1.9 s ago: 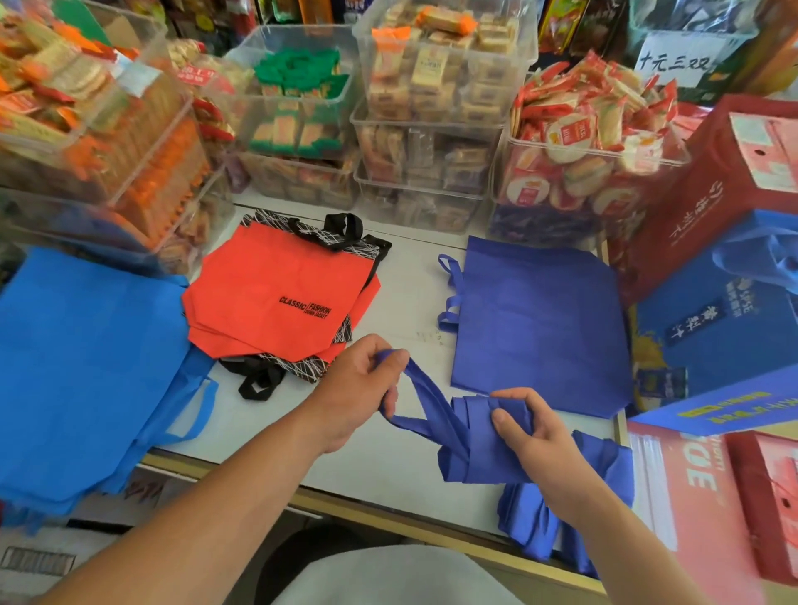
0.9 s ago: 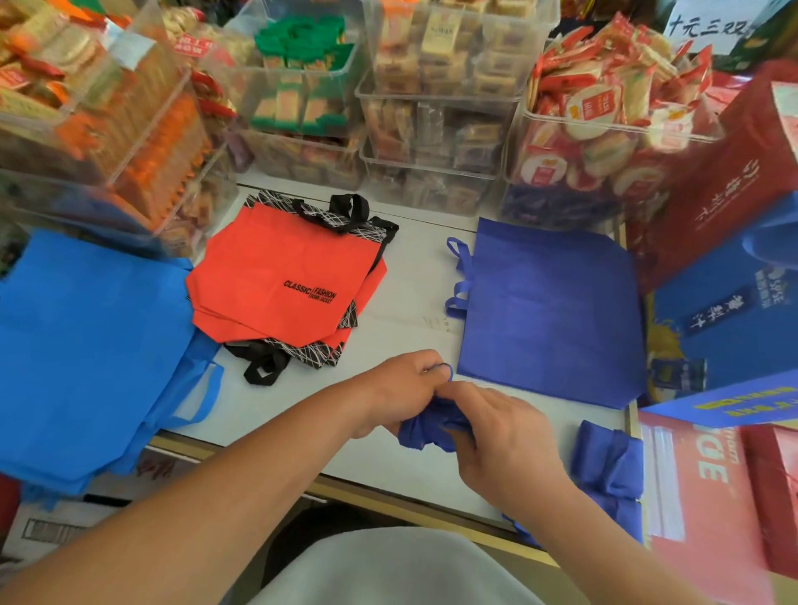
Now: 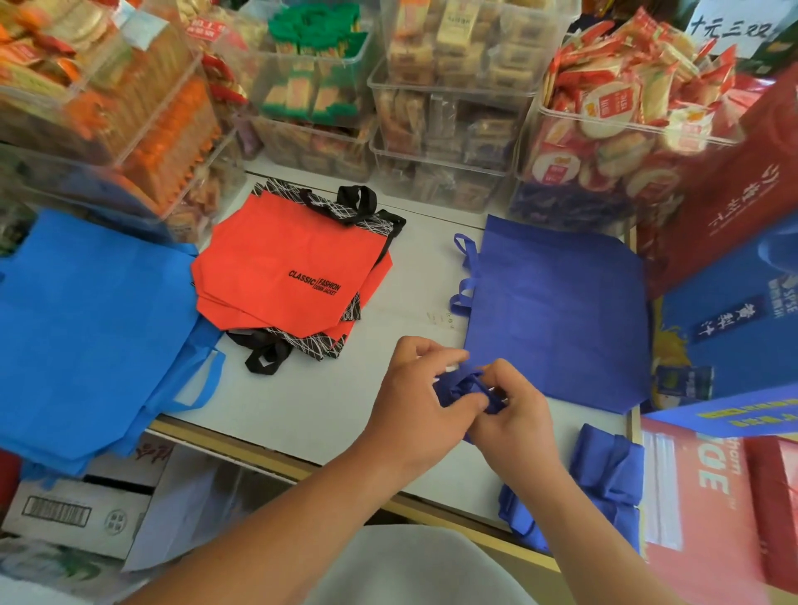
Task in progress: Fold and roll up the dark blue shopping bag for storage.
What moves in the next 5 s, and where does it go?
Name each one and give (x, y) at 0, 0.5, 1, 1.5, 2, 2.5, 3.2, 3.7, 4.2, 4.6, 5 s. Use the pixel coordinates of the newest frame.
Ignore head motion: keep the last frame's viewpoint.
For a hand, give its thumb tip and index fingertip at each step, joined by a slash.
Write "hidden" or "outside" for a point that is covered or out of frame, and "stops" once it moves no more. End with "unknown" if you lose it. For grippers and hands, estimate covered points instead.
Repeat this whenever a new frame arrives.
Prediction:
dark blue shopping bag: (466, 390) (464, 414) (460, 418) (481, 409) (477, 433) (473, 426) (473, 424) (467, 416) (463, 427) (468, 424) (467, 405)
left hand: (483, 397)/(467, 353) (461, 389)/(450, 381) (450, 393)/(457, 384) (467, 384)/(455, 371) (458, 381)/(456, 380) (449, 385)/(457, 391) (437, 371)/(455, 350) (444, 375)/(448, 352) (451, 381)/(466, 360) (474, 400)/(482, 361) (466, 397)/(454, 364)
right hand: (467, 407)/(474, 399) (450, 429)/(453, 398) (464, 420)/(457, 419) (468, 412)/(479, 389) (464, 408)/(472, 390) (460, 417)/(467, 413) (479, 388)/(469, 377) (492, 363)/(484, 371) (471, 377)/(474, 393) (491, 352)/(501, 369) (481, 379)/(480, 382)

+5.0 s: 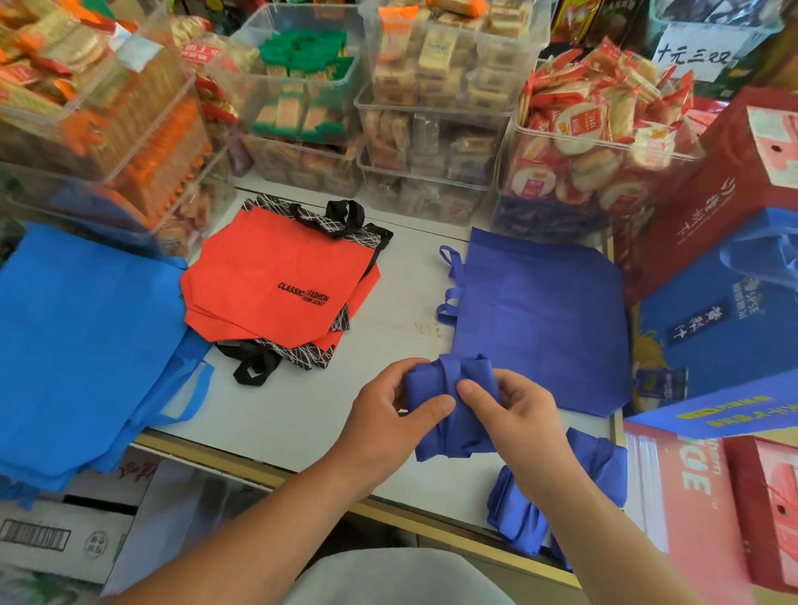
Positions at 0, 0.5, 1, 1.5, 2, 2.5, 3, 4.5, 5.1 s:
dark blue shopping bag: (450, 407) (458, 410) (497, 420) (514, 432) (532, 440) stops
dark blue shopping bag: (541, 318) (541, 318) (541, 318) (541, 318) (541, 318) (544, 319) (485, 292) (371, 364) (358, 372)
left hand: (449, 399)/(437, 367) (468, 419)/(448, 366) (470, 403)/(482, 394) (505, 425)/(505, 421) (523, 430)/(508, 428) (469, 358)/(462, 356) (402, 271)/(405, 271) (298, 377)/(281, 395) (272, 344)/(254, 361)
right hand: (463, 381)/(462, 385) (487, 384)/(466, 393) (506, 383)/(516, 385) (592, 441)/(587, 448) (546, 440)/(551, 420) (540, 424)/(548, 402) (530, 373)/(523, 351) (354, 434)/(372, 430) (414, 395)/(424, 395)

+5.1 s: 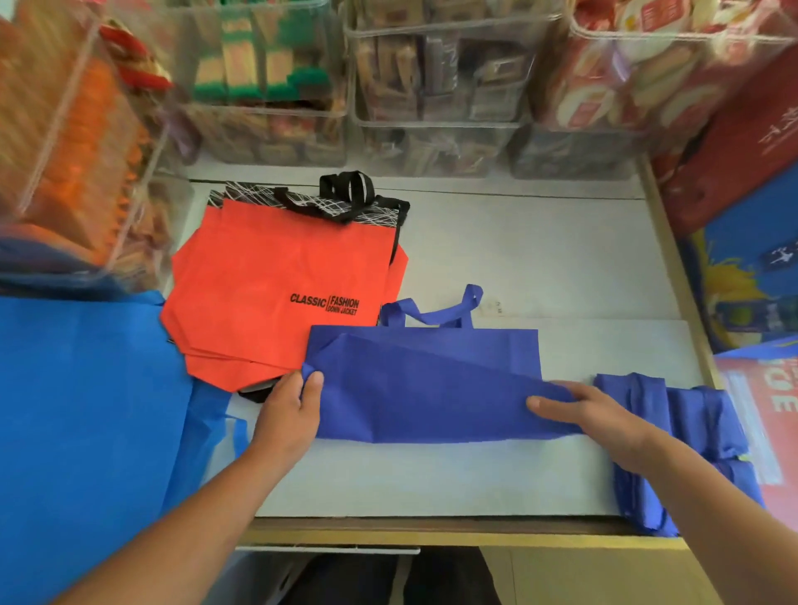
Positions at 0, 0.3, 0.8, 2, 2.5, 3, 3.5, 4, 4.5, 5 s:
dark blue shopping bag: (430, 384) (429, 383) (426, 381) (428, 414) (435, 407) (435, 406) (466, 395) (470, 402) (476, 403) (476, 396)
left hand: (316, 376)/(303, 405) (311, 371)/(300, 383) (390, 412)/(378, 354) (367, 407)/(353, 414) (376, 404)/(377, 372) (380, 412)/(377, 368) (448, 479)/(458, 450) (396, 379)/(386, 370) (427, 495)/(458, 439) (471, 472)/(477, 444)
right hand: (525, 404)/(524, 395) (511, 344)/(538, 368) (465, 364)/(470, 331) (487, 422)/(484, 406) (500, 387)/(502, 370) (499, 396)/(524, 361) (460, 402)/(466, 356) (466, 391)/(470, 333) (465, 392)/(460, 336) (466, 395)/(471, 354)

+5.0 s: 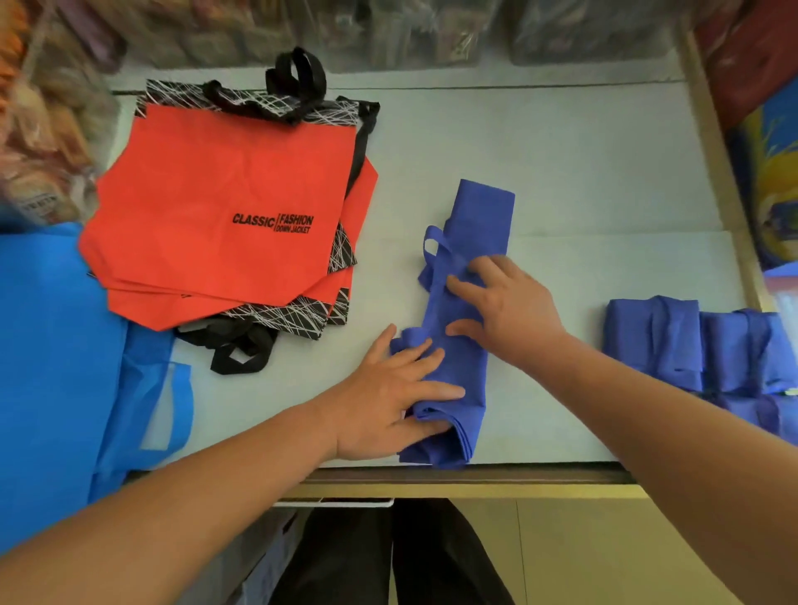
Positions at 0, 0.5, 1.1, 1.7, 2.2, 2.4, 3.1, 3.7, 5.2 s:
dark blue shopping bag: (459, 331) (465, 276) (466, 276) (462, 272) (462, 277) (460, 276) (452, 282) (452, 282) (469, 302)
left hand: (447, 418)/(459, 386) (431, 241)/(442, 305) (452, 284)/(428, 285) (426, 304)/(428, 281) (460, 318)/(465, 278) (463, 304)/(484, 276) (373, 277)/(365, 283) (354, 280)/(361, 280) (430, 349)/(440, 306)
right hand: (450, 331)/(455, 283) (466, 307)/(449, 295) (468, 226)/(495, 200) (473, 222)/(496, 226) (471, 227)/(481, 209) (456, 237)/(458, 210) (459, 235)/(463, 218) (448, 238)/(461, 216) (433, 282)/(453, 230)

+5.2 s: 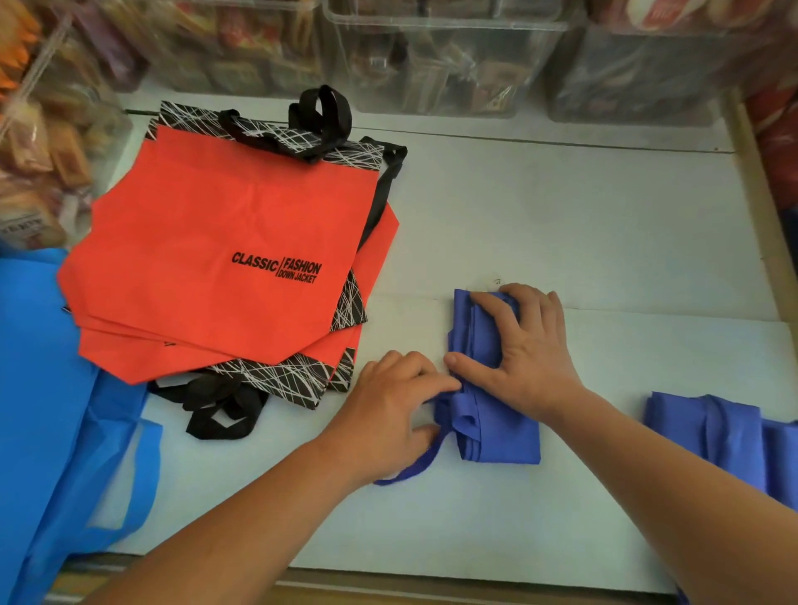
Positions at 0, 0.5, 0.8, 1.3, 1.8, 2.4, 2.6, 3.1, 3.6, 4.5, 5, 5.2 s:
dark blue shopping bag: (491, 380) (472, 368) (465, 372) (462, 384) (494, 392) (612, 522) (606, 522) (624, 571) (631, 574) (515, 519) (460, 505) (468, 482)
left hand: (442, 431)/(457, 381) (419, 405)/(416, 405) (389, 327)/(420, 348) (419, 417)/(428, 400) (405, 464)/(368, 471) (466, 474)/(470, 474) (468, 480)/(475, 492) (448, 535)/(459, 503) outside/(575, 561) (396, 559)/(407, 453) (434, 593)/(450, 502) (426, 581)/(451, 504)
right hand: (452, 352)/(478, 293) (453, 354)/(482, 296) (436, 342)/(468, 288) (419, 327)/(435, 283) (541, 365)/(563, 342) (691, 511)/(731, 480) (709, 505)/(747, 476) (732, 515)/(777, 503) (701, 485)/(709, 452) (559, 423)/(532, 424) (450, 441)/(436, 411) (463, 419)/(475, 379)

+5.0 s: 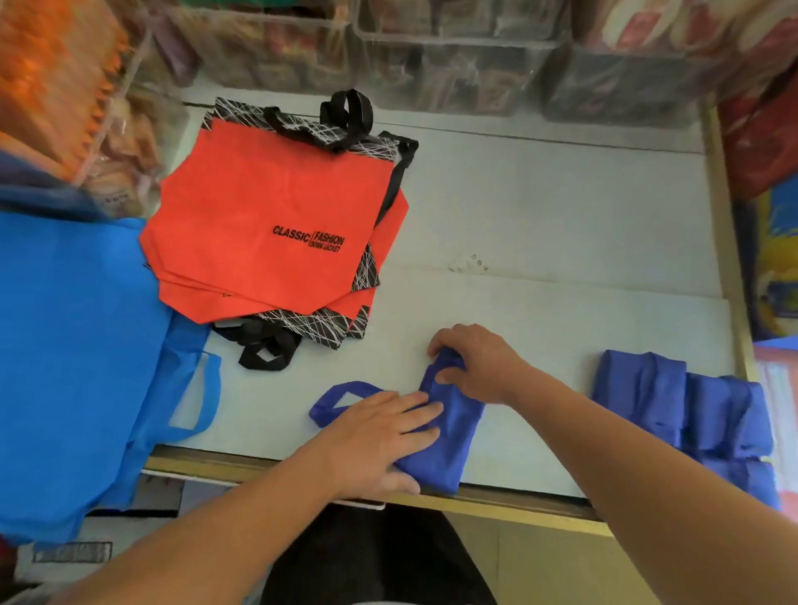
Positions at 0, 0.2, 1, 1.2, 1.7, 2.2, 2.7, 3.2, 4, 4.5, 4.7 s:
dark blue shopping bag: (445, 424) (453, 409) (462, 371) (464, 377) (488, 380) (552, 389) (565, 421) (546, 421) (458, 446) (446, 449) (426, 435)
left hand: (422, 480)/(438, 423) (416, 477)/(439, 426) (459, 343)/(441, 347) (459, 346)/(442, 354) (471, 340)/(477, 313) (398, 451)/(405, 346) (354, 419)/(415, 365) (429, 358)/(428, 392) (460, 362)/(465, 407) (473, 403)/(426, 386) (439, 392)/(422, 371)
right hand: (440, 379)/(431, 356) (451, 362)/(464, 333) (475, 349)/(482, 341) (476, 344)/(481, 344) (500, 334)/(489, 323) (549, 337)/(547, 322) (548, 358)/(536, 359) (526, 353)/(515, 357) (449, 445)/(453, 400) (439, 429)/(467, 376) (408, 421)/(420, 383)

